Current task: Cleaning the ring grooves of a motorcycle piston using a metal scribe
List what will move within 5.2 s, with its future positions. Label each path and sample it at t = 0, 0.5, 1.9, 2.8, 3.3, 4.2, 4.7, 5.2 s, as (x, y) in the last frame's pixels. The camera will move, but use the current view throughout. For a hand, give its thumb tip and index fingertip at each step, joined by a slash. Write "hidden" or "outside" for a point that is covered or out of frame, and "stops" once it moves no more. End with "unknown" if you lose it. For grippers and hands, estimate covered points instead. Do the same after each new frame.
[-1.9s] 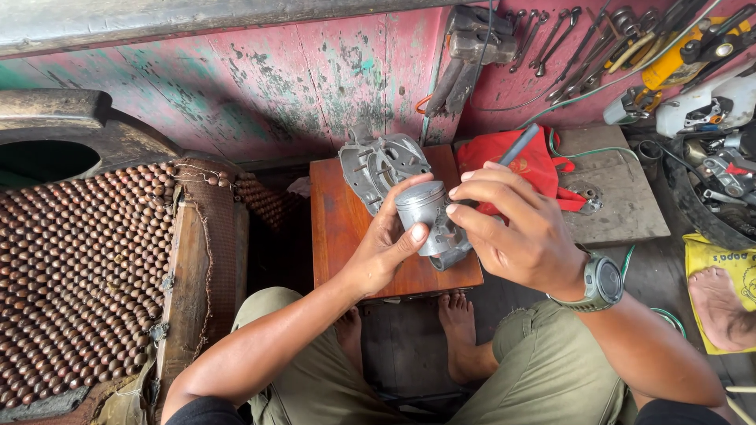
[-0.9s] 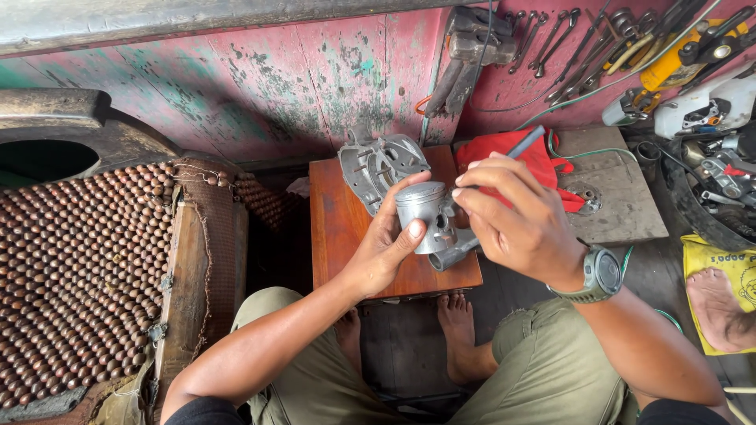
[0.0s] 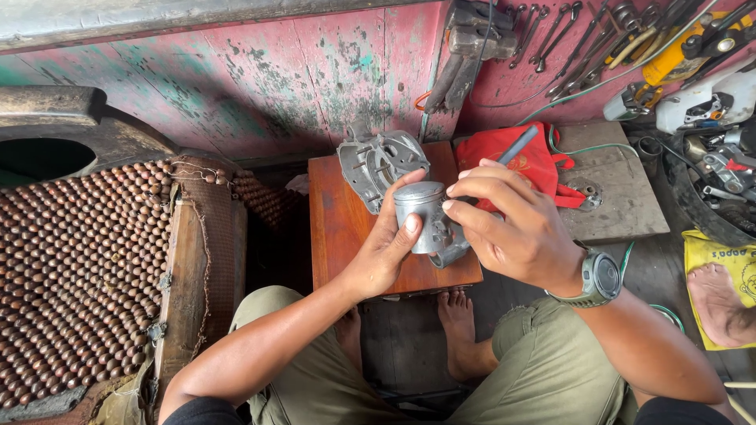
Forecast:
blue-grey metal scribe: (489, 172) (491, 168) (500, 165) (496, 168) (502, 164) (504, 159) (501, 162) (494, 169)
left hand: (411, 216)/(418, 170) (408, 234)/(414, 168) (425, 232)/(416, 163) (425, 229)/(416, 162) (423, 231)/(416, 164) (413, 219)/(413, 159) (408, 209)/(411, 159) (405, 204)/(407, 158)
right hand: (459, 206)/(443, 208) (461, 197)/(447, 196) (465, 198)/(455, 198) (465, 203)/(452, 203) (467, 199)/(455, 197) (473, 185)/(462, 184) (467, 192)/(458, 193) (462, 201)/(450, 200)

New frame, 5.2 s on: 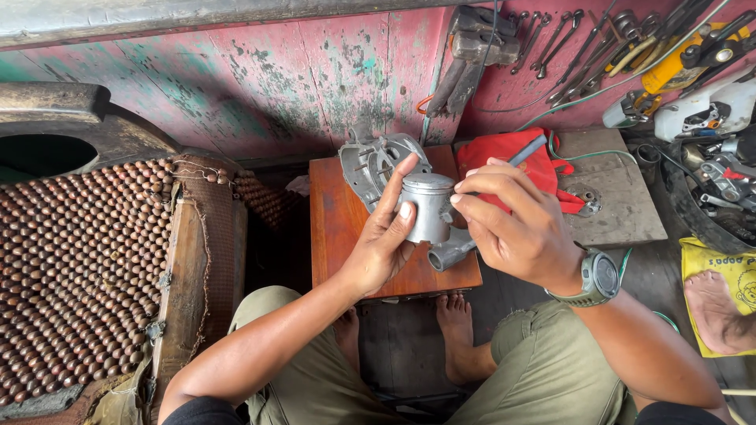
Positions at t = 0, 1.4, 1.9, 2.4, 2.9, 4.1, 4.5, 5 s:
left hand: (409, 205)/(411, 160) (404, 217)/(416, 161) (410, 217)/(421, 168) (414, 217)/(424, 168) stops

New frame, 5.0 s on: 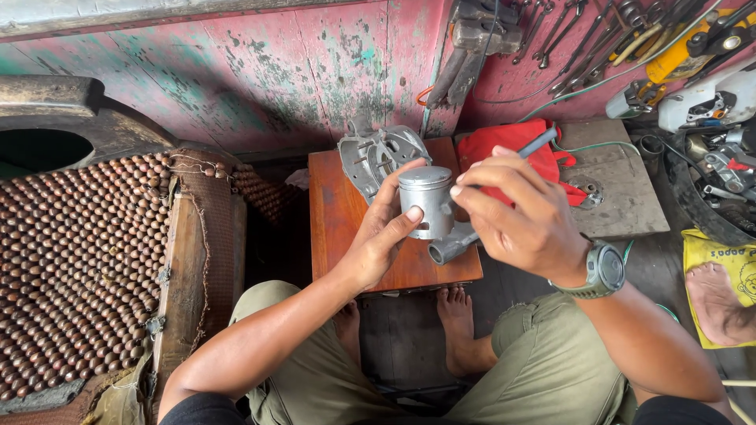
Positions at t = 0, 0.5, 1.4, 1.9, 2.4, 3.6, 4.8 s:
blue-grey metal scribe: (504, 164) (500, 163) (497, 164) (496, 165) (490, 171) (497, 162) (499, 159)

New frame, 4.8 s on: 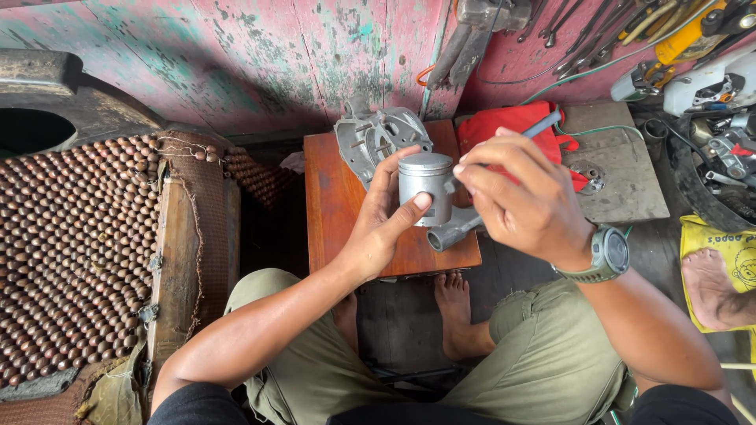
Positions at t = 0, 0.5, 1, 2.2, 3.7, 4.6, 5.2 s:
right hand: (471, 173)/(461, 175) (475, 172)/(466, 173) (465, 183)/(456, 184) (469, 182)/(459, 183) (471, 179)/(459, 182) (463, 192)/(448, 194) (473, 174)/(462, 177)

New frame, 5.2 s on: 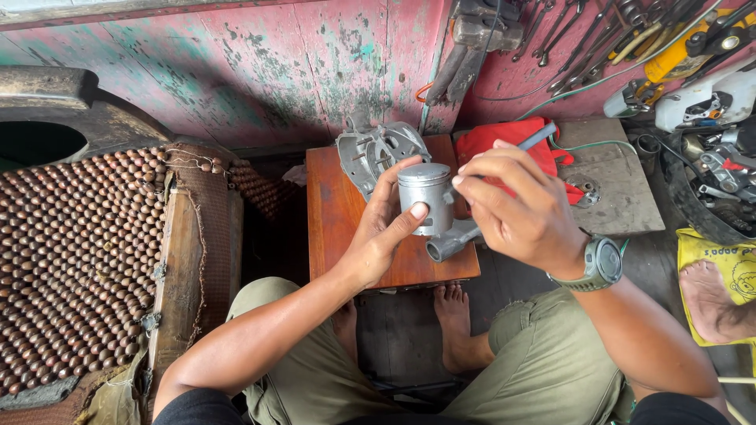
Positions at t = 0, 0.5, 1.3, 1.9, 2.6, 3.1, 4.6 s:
right hand: (468, 183)/(457, 185) (470, 183)/(462, 184) (469, 188)/(457, 188) (459, 200)/(443, 204) stops

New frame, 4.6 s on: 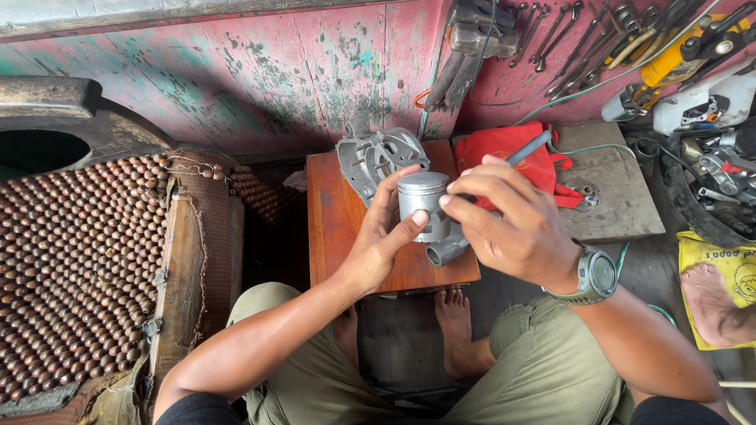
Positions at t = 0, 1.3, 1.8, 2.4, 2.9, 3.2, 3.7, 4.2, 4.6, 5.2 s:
right hand: (458, 201)/(442, 203) (464, 193)/(453, 195) (457, 206)/(437, 208) (463, 195)/(447, 195) (467, 191)/(451, 191) (463, 195)/(447, 195) (467, 193)/(451, 192) (458, 206)/(436, 206) stops

